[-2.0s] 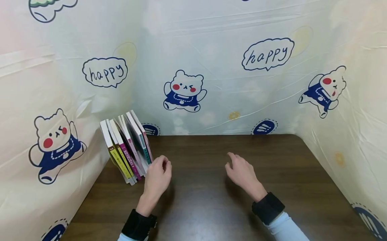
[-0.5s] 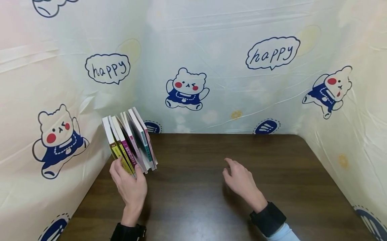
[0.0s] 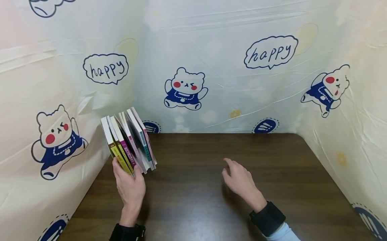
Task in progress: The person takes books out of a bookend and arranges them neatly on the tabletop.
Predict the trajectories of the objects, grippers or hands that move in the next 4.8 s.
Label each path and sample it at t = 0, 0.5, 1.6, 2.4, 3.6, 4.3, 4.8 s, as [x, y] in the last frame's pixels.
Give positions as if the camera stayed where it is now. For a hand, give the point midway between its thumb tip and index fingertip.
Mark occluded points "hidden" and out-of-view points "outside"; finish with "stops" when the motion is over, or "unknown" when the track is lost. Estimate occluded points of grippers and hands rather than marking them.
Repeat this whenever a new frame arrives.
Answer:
thick yellow book with illustrated cover: [114, 145] [114, 145] [115, 145] [115, 146] [117, 149] [116, 155] [117, 154]
left hand: [119, 160] [116, 157] [115, 152] [113, 154] [117, 157] [115, 164] [117, 158]

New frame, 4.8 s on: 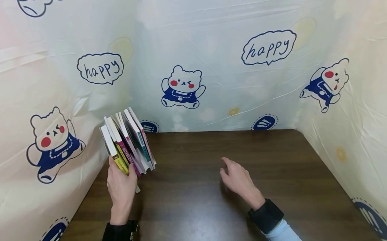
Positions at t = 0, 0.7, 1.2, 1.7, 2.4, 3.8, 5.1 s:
thick yellow book with illustrated cover: [114, 155] [114, 159] [115, 162] [116, 162] [116, 166] [117, 176] [130, 174]
left hand: [115, 159] [113, 163] [114, 165] [114, 165] [115, 174] [114, 187] [127, 186]

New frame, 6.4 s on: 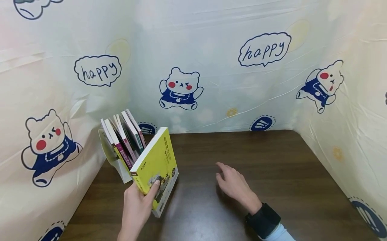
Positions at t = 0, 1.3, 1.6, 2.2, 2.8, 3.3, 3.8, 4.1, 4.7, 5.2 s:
thick yellow book with illustrated cover: [155, 171] [177, 167] [181, 167] [185, 165] [188, 164] [188, 165] [189, 163] [190, 163] [192, 162] [195, 162]
left hand: [151, 178] [168, 169] [172, 168] [175, 165] [173, 160] [168, 159] [169, 157] [169, 156] [169, 153] [173, 157]
right hand: [210, 169] [204, 167] [201, 162] [200, 158] [201, 159] [201, 160] [202, 159] [202, 159] [203, 158] [206, 158]

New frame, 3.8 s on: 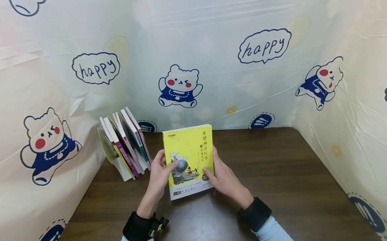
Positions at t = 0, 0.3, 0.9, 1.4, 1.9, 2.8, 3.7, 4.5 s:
thick yellow book with illustrated cover: [189, 161] [190, 161] [192, 160] [195, 160] [197, 160] [203, 162] [208, 165] [209, 167]
left hand: [169, 155] [169, 154] [169, 151] [173, 155] [175, 156] [180, 157] [187, 162] [187, 163]
right hand: [202, 157] [201, 157] [203, 156] [206, 156] [210, 156] [213, 158] [218, 161] [217, 164]

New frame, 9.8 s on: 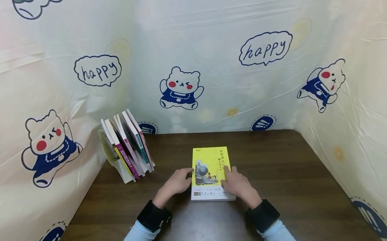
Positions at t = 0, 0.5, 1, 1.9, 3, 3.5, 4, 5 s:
left hand: [187, 175] [180, 167] [166, 162] [129, 157] [115, 154] [118, 155] [117, 153] [117, 156]

